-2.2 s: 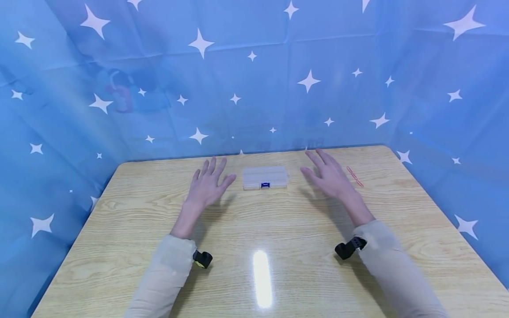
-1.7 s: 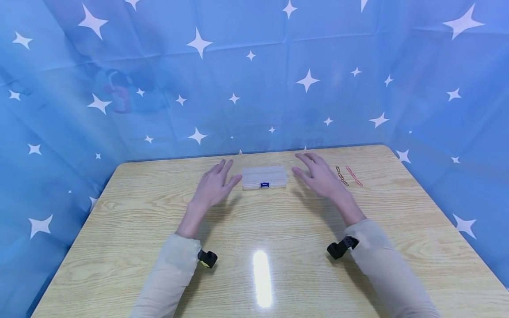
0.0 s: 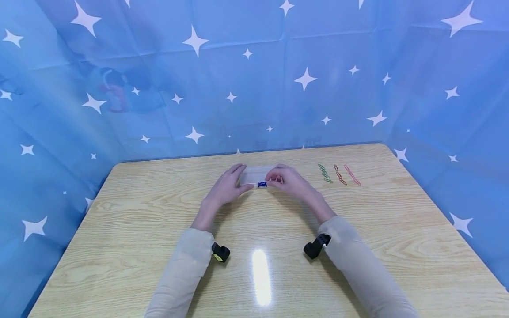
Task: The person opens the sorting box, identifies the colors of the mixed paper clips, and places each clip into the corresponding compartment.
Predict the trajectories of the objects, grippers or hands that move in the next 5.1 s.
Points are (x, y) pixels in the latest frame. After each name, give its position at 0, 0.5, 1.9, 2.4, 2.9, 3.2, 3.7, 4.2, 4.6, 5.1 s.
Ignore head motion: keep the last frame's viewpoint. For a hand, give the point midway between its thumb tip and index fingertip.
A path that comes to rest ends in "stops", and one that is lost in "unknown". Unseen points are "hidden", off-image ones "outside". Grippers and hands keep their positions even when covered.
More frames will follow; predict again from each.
left hand: (255, 174) (254, 175) (254, 176) (254, 175) (251, 175) (250, 176) (249, 179) (248, 182) stops
right hand: (273, 183) (272, 183) (272, 186) (280, 178) (284, 175) (284, 175) (284, 173) (283, 168) (284, 162) (286, 161)

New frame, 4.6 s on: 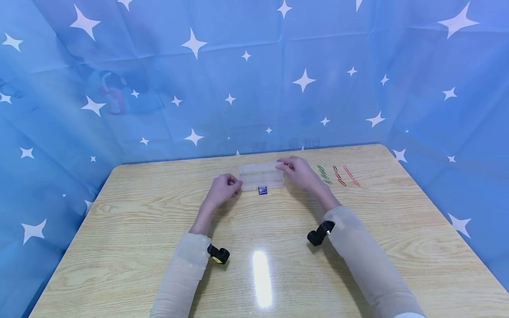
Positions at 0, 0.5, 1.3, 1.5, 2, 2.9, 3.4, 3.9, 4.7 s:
right hand: (283, 163) (286, 163) (286, 160) (286, 161) (286, 164) (288, 163) (295, 161) (303, 162) (319, 167)

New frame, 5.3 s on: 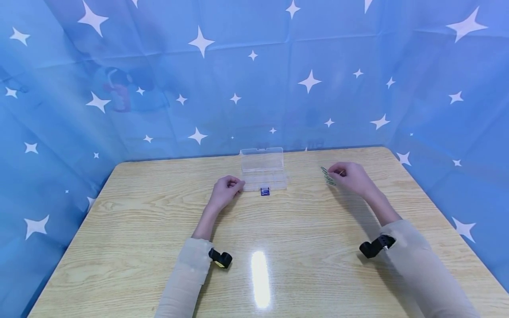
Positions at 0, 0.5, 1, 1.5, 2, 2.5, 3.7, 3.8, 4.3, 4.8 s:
green paper clip: (332, 183) (332, 183) (331, 183) (329, 181) (319, 177) (306, 173) (280, 178) (280, 179) (280, 184) (280, 184)
right hand: (336, 173) (340, 181) (340, 184) (338, 183) (329, 179) (316, 174) (289, 179) (289, 179) (292, 178) (304, 176)

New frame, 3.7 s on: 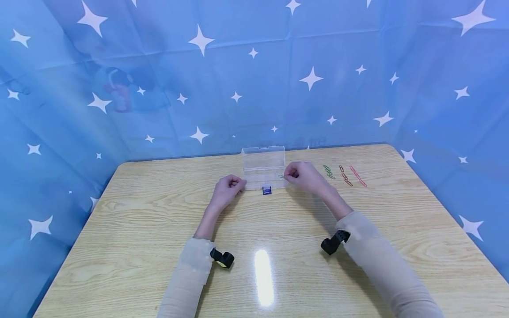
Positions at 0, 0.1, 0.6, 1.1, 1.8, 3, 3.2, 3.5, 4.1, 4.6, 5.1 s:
green paper clip: (331, 177) (331, 177) (331, 177) hidden hidden (330, 175) (329, 176) (329, 176) (329, 177) (322, 173) (309, 171)
right hand: (291, 178) (291, 178) (294, 177) (306, 175) (326, 173) (340, 176) (339, 177) (339, 178) (338, 179) (333, 175) (320, 173)

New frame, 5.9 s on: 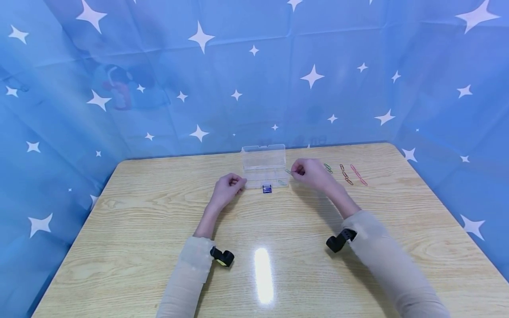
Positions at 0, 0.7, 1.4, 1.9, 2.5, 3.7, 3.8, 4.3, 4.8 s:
green paper clip: (289, 172) (282, 181) hidden hidden hidden hidden hidden hidden hidden
green paper clip: (330, 170) (330, 170) (330, 170) (330, 170) (330, 170) (324, 169) (321, 168) (309, 168) (295, 171)
right hand: (299, 174) (294, 177) (314, 175) (327, 170) (340, 168) (335, 170) (333, 170) (321, 170) (306, 172)

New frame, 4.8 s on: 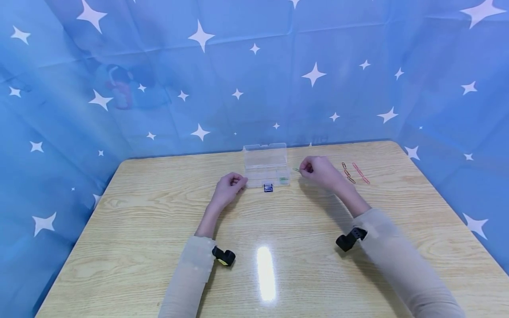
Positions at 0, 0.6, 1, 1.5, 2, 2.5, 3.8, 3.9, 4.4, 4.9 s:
green paper clip: (297, 170) (285, 175) (283, 179) hidden hidden hidden hidden hidden hidden hidden
green paper clip: (328, 164) (328, 164) (328, 164) hidden hidden hidden (328, 165) (327, 165) (315, 166) (302, 168)
right hand: (308, 171) (296, 175) (294, 176) (304, 173) (320, 167) (334, 164) (339, 166) (339, 167) (328, 167) (314, 168)

